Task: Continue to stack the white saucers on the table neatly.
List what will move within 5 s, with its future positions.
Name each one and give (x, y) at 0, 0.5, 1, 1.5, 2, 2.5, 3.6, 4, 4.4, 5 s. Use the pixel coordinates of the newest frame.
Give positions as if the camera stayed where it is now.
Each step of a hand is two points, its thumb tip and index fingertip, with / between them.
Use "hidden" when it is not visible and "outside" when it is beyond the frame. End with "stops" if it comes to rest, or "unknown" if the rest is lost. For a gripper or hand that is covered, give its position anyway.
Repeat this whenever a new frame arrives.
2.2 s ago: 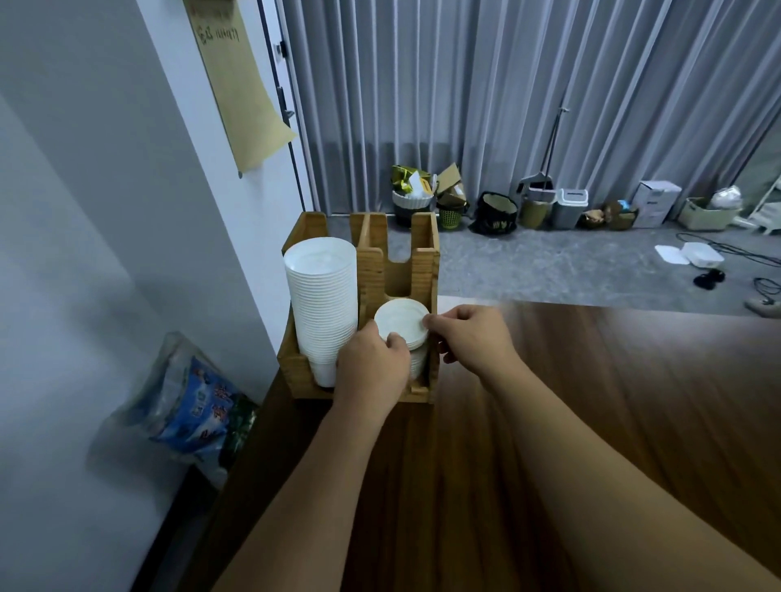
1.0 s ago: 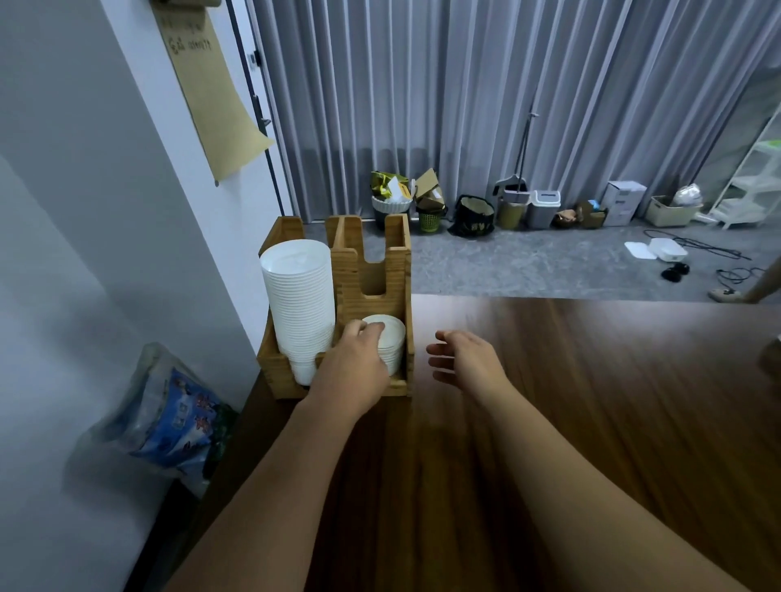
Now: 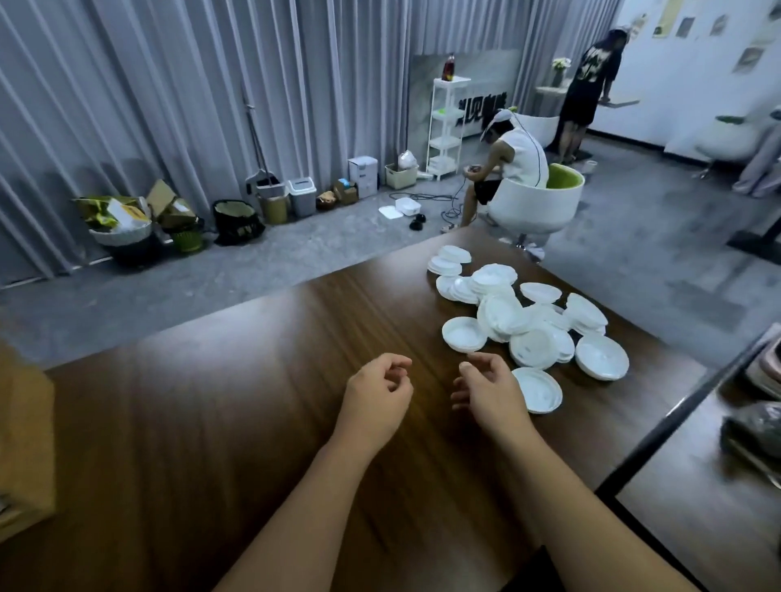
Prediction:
white saucer: (464, 333) (453, 332) (407, 359) (366, 347) (381, 360) hidden hidden hidden hidden hidden
white saucer: hidden hidden (421, 336) (413, 344) (405, 349) (399, 364) (385, 358) (378, 355) (372, 351) hidden
white saucer: hidden hidden (496, 322) (496, 322) (496, 322) (496, 322) (451, 329) (418, 333) (400, 345) (391, 333)
left hand: (406, 374)/(413, 360) (391, 363)/(392, 356) (402, 355)/(392, 358) (357, 350)/(352, 346) (379, 339)/(380, 338) (390, 362)/(390, 346) (375, 357)/(370, 347) (373, 355)/(365, 344) (379, 353)/(375, 339) (375, 341)/(365, 340)
right hand: (463, 363)/(465, 359) (447, 350)/(451, 350) (425, 373)/(437, 367) (424, 337)/(438, 341) (417, 342)/(425, 351) (409, 350)/(414, 362) (446, 349)/(453, 355) (419, 352)/(433, 334) (401, 350)/(409, 337) (405, 338)/(413, 350)

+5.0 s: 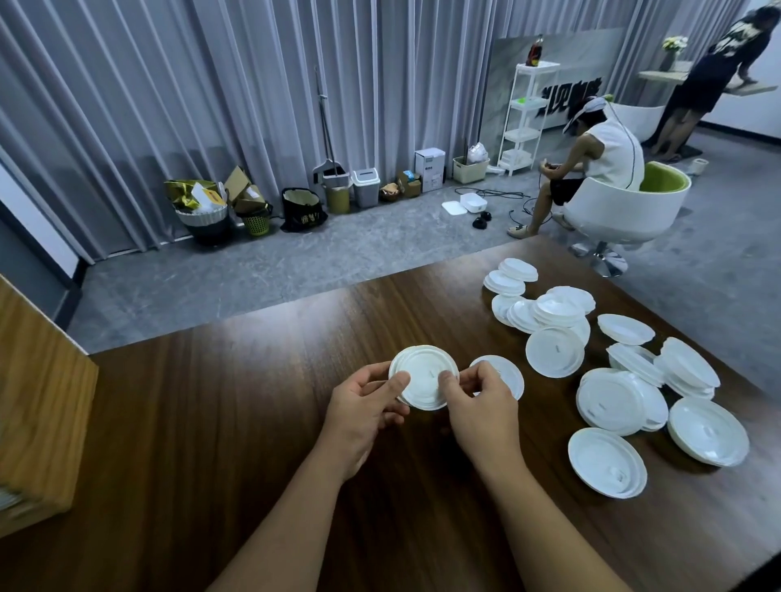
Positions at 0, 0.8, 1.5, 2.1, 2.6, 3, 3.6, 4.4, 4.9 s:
white saucer: (498, 377) (498, 377) (488, 376) (480, 386) (470, 369) (441, 375) (423, 387) (419, 385) (416, 384)
white saucer: (554, 352) (554, 352) (554, 352) (554, 352) (554, 352) (554, 352) (554, 352) (554, 352) (531, 359)
left hand: (408, 373)/(398, 366) (411, 385)/(406, 369) (400, 378)/(396, 371) (397, 379)/(391, 370) (394, 377)/(386, 370) (411, 366)/(398, 370) (417, 400)/(411, 374) (405, 383)/(404, 374) (403, 382)/(402, 373)
right hand: (445, 371)/(454, 387) (433, 375)/(438, 369) (486, 363)/(488, 354) (494, 387)/(503, 353) (487, 366)/(494, 361) (450, 366)/(451, 363) (437, 368)/(436, 365) (503, 343)/(511, 343) (555, 354)/(567, 348)

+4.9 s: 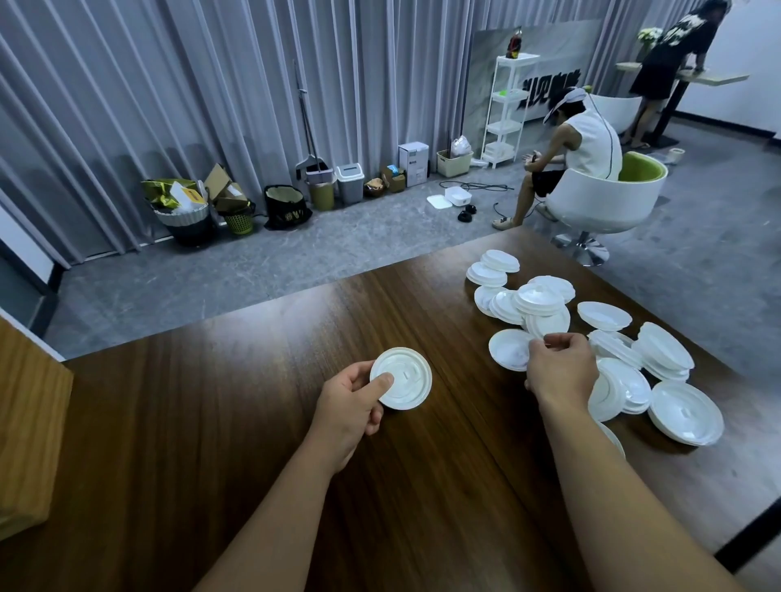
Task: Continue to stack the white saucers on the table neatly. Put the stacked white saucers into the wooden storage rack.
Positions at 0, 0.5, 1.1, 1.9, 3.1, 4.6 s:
white saucer: (512, 349) (507, 352) (435, 381) (264, 443) outside outside
left hand: (387, 377)/(386, 368) (387, 377)/(386, 367) (393, 375)/(385, 369) (254, 437)/(276, 407) outside outside
right hand: (536, 343)/(548, 337) (504, 364)/(529, 348) (446, 371)/(453, 365) (286, 424)/(285, 406) outside (12, 420)/outside

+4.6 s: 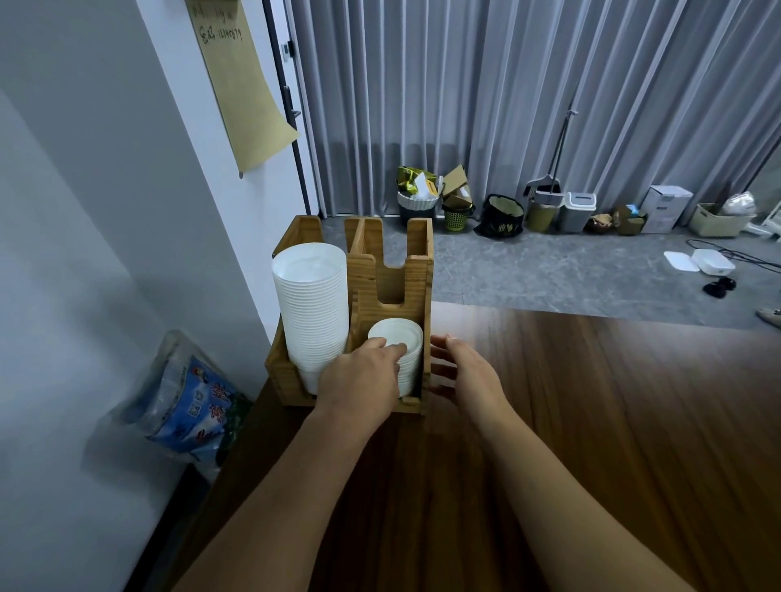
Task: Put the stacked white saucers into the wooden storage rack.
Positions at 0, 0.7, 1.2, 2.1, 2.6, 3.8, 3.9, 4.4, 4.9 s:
left hand: (391, 356)/(403, 330) (468, 370)/(470, 340) (669, 428)/(670, 417) outside outside outside outside outside outside
right hand: (450, 338)/(426, 340) (565, 358)/(534, 363) outside/(766, 460) outside outside outside outside outside outside

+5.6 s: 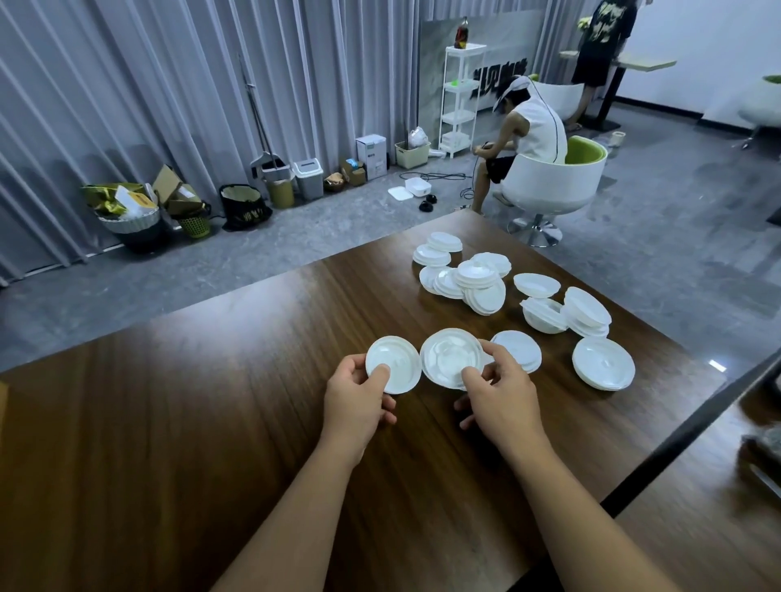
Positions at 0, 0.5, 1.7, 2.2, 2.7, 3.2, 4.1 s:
white saucer: (453, 358) (448, 349) (407, 369) (396, 366) (395, 363) (393, 361) hidden
white saucer: hidden (470, 368) (470, 368) (466, 364) (450, 359) (456, 344) (399, 353)
right hand: (465, 369)/(473, 338) (470, 347)/(470, 352) (421, 361)/(424, 348) (459, 379)/(459, 373) (448, 387)/(444, 377) (455, 378)/(460, 370) (419, 368)/(422, 367)

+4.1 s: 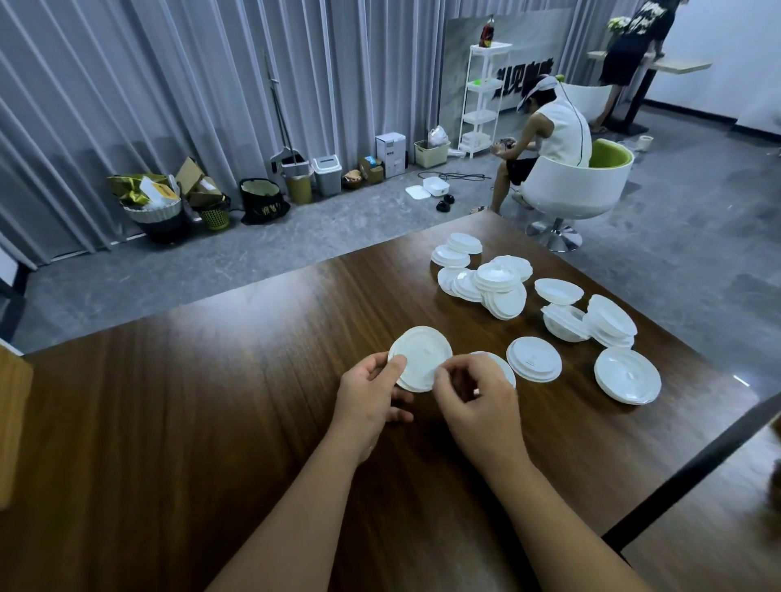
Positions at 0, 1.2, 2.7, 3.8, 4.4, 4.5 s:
white saucer: (493, 371) (481, 374) (429, 368) (152, 414) outside outside
left hand: (402, 357)/(399, 355) (401, 362)/(397, 353) (413, 358)/(410, 356) (140, 410)/(146, 402) outside outside
right hand: (435, 371)/(439, 370) (476, 381)/(484, 363) (436, 350)/(448, 346) (189, 402)/(196, 387) outside outside

